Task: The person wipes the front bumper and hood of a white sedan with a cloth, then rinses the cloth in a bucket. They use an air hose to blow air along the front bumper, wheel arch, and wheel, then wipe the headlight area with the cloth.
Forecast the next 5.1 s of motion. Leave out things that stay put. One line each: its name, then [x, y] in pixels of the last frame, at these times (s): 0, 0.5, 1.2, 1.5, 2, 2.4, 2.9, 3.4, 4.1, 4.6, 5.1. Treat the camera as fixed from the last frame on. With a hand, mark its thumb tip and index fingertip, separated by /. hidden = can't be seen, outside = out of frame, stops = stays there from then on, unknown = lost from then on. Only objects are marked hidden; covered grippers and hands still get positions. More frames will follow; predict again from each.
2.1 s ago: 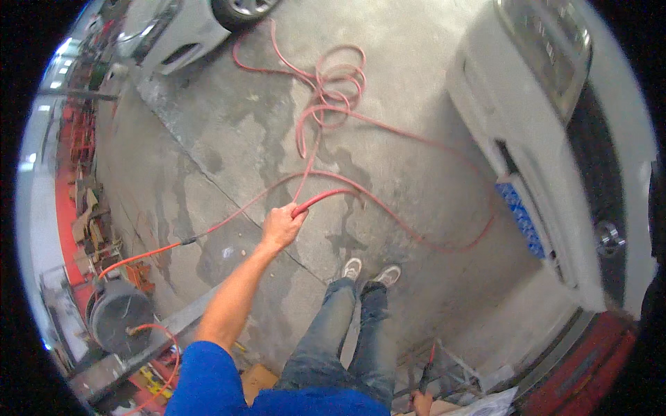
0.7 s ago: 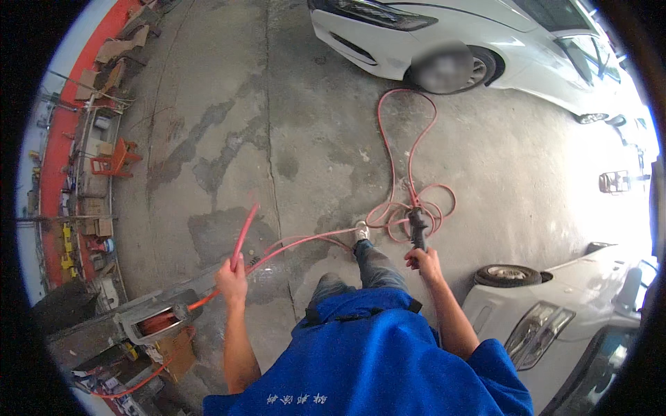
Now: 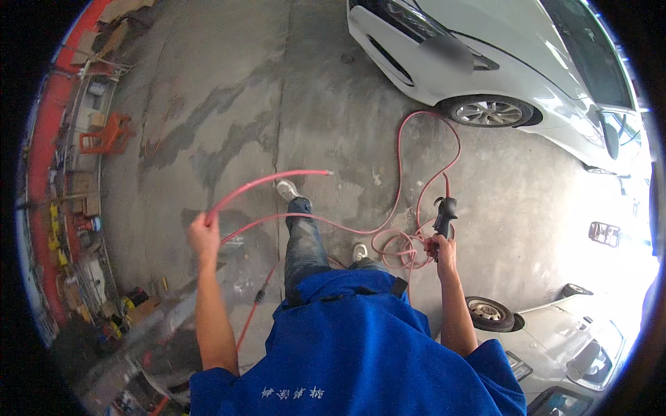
red air hose: [231, 196] [117, 143] [158, 86] [156, 42] [166, 10] outside outside outside outside outside outside
black air blow gun with red nozzle: [445, 213] [304, 88] [162, 58] [160, 6] outside outside outside outside outside outside outside
left hand: [208, 215]/[202, 224] [111, 157]/[107, 167] [159, 96]/[157, 103] [157, 69]/[155, 72] [160, 65]/[160, 69] outside outside outside outside outside outside
right hand: [434, 234]/[426, 241] [298, 114]/[293, 125] [159, 63]/[156, 70] [159, 12]/[158, 16] outside outside outside outside outside outside outside

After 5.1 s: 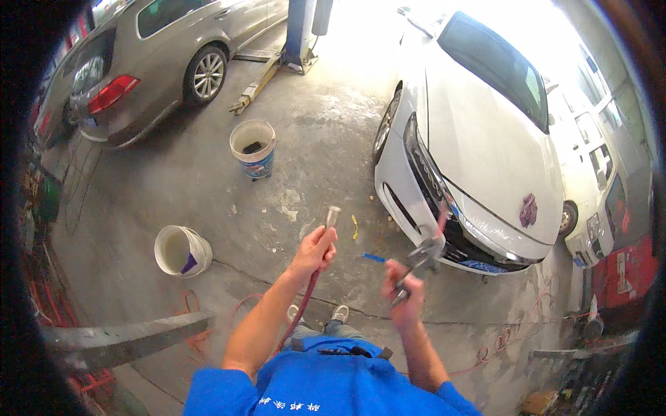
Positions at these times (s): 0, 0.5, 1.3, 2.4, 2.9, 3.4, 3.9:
red air hose: [304, 304] [269, 302] [259, 311] [201, 328] [208, 310] [279, 298] [392, 291]
black air blow gun with red nozzle: [425, 255] [423, 210] [395, 215] hidden [342, 244] [334, 227] [474, 285]
left hand: [333, 229]/[336, 240] [366, 284]/[355, 281] [348, 279]/[342, 262] [310, 367]/[300, 352] [323, 296]/[310, 288] [259, 315]/[258, 307] [311, 255]/[313, 247]
right hand: [406, 279]/[387, 269] [392, 235]/[379, 241] [380, 289]/[381, 271] [368, 377]/[397, 363] [343, 253]/[361, 230] [321, 228]/[323, 224] [465, 277]/[467, 272]

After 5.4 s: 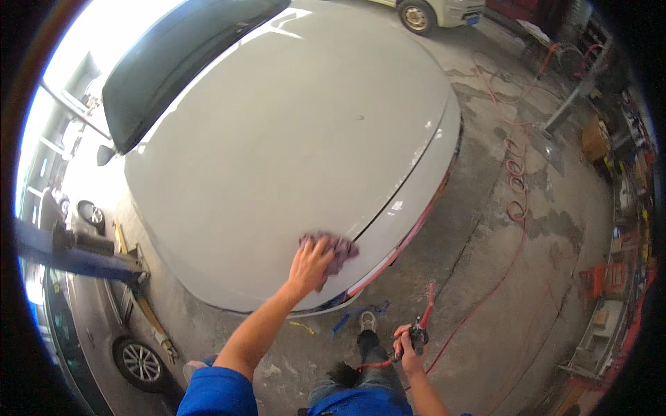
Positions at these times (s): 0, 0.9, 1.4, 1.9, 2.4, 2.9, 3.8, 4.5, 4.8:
red air hose: [373, 365] [277, 405] [228, 408] [180, 355] [125, 312] [107, 288] [91, 250] [94, 244] [96, 239]
black air blow gun with red nozzle: [419, 333] [247, 347] [161, 357] [150, 284] [135, 226] [119, 211] [114, 190] [111, 178] [111, 174]
purple cloth: [333, 251] [287, 406] [275, 407] [220, 378] [111, 336] [90, 281] [92, 229] [109, 234] [117, 233]
left hand: [322, 270]/[330, 253] [293, 413]/[281, 402] outside/[281, 406] [226, 388]/[224, 381] [122, 340]/[117, 339] [97, 287]/[93, 285] [94, 239]/[93, 233] [109, 245]/[112, 237] [115, 244]/[117, 238]
right hand: [404, 332]/[400, 334] [242, 348]/[249, 359] [156, 348]/[161, 359] [147, 274]/[147, 287] [133, 228]/[136, 228] [117, 211]/[121, 216] [114, 188]/[116, 193] [108, 181]/[112, 183] [107, 177]/[115, 171]

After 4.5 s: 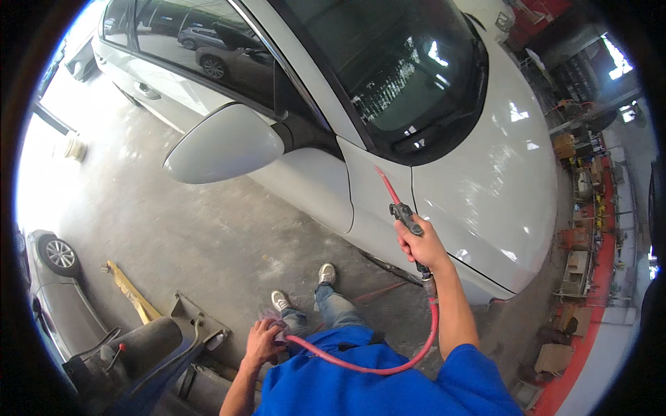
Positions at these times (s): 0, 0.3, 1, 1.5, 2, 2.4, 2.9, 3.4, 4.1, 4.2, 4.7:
red air hose: [380, 371] [395, 356] [367, 369] [287, 339] [329, 342] [339, 349] [306, 361] [374, 345] [329, 355] [346, 353] [401, 350]
black air blow gun with red nozzle: [404, 215] [387, 204] [374, 220] [360, 272] [386, 282] [377, 260] [422, 271] [383, 229] [409, 303] [416, 303] [446, 292]
purple cloth: [273, 327] [302, 316] [287, 325] [267, 332] [303, 338] [309, 345] [286, 340] [288, 344] [298, 342] [311, 341] [356, 349]
left hand: [286, 347]/[284, 329] [308, 337]/[303, 324] [294, 344]/[287, 332] [273, 350]/[267, 341] [307, 354]/[302, 344] [316, 361]/[308, 351] [296, 360]/[287, 351] [288, 360]/[285, 359] [300, 360]/[298, 349] [313, 360]/[309, 348] [362, 360]/[355, 351]
right hand: [395, 222]/[395, 224] [378, 213]/[384, 194] [362, 230]/[374, 207] [349, 275]/[361, 256] [375, 289]/[381, 265] [371, 270]/[376, 241] [409, 275]/[407, 282] [371, 234]/[370, 240] [397, 309]/[407, 285] [406, 310]/[412, 286] [444, 300]/[437, 276]

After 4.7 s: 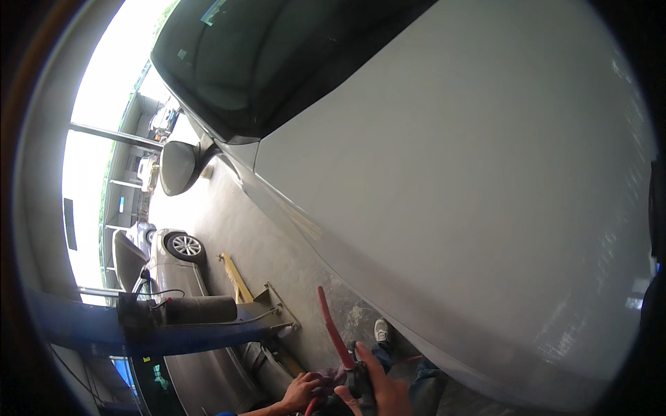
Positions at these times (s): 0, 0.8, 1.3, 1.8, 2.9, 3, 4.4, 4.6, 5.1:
red air hose: [311, 408] [326, 395] [278, 381] [262, 363] [337, 369] [337, 370] [290, 393] [273, 390] [275, 409]
black air blow gun with red nozzle: [357, 380] [288, 300] [251, 280] [284, 307] [274, 255] [274, 254] [308, 297] [289, 281] [331, 366]
purple cloth: [329, 381] [298, 360] [275, 350] [291, 355] [307, 367] [307, 368] [282, 351] [280, 351] [272, 360]
left hand: [324, 395]/[326, 382] [293, 376]/[292, 364] [268, 365]/[269, 352] [287, 371]/[287, 359] [305, 383]/[303, 370] [305, 384]/[303, 371] [278, 368]/[277, 357] [276, 368]/[274, 357] [260, 370]/[262, 364]
right hand: [337, 388]/[361, 343] [273, 303]/[295, 277] [241, 280]/[258, 262] [271, 309]/[293, 284] [263, 264]/[280, 233] [263, 263]/[280, 232] [299, 295]/[317, 284] [277, 280]/[297, 268] [321, 353]/[324, 362]

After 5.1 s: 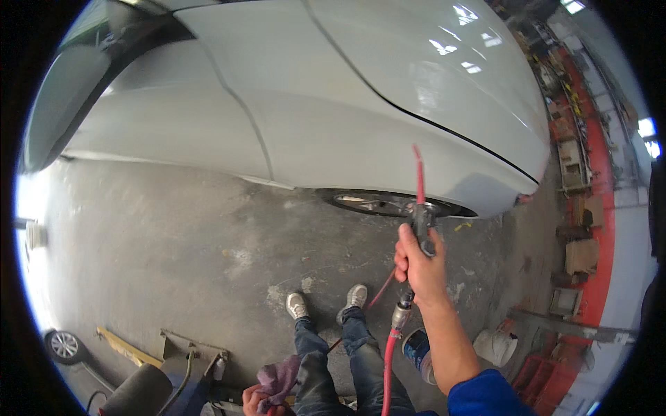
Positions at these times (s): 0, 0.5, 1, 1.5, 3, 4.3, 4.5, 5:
red air hose: [387, 385] [428, 385] [423, 393] [416, 391] [300, 342] [297, 336] [298, 335] [303, 331]
black air blow gun with red nozzle: [421, 222] [453, 245] [434, 232] [408, 240] [284, 214] [311, 220] [312, 222] [337, 238]
purple cloth: [278, 380] [299, 370] [300, 366] [295, 370] [238, 293] [252, 289] [252, 288] [250, 284]
left hand: [281, 403]/[273, 395] [308, 395]/[294, 384] [310, 392]/[299, 384] [308, 391]/[298, 381] [251, 307]/[241, 307] [254, 297]/[247, 295] [253, 296]/[245, 295] [250, 292]/[242, 289]
right hand: [399, 226]/[403, 239] [440, 247]/[439, 250] [421, 237]/[427, 217] [393, 246]/[402, 226] [277, 220]/[287, 209] [309, 222]/[300, 212] [305, 225]/[300, 222] [328, 242]/[336, 224]

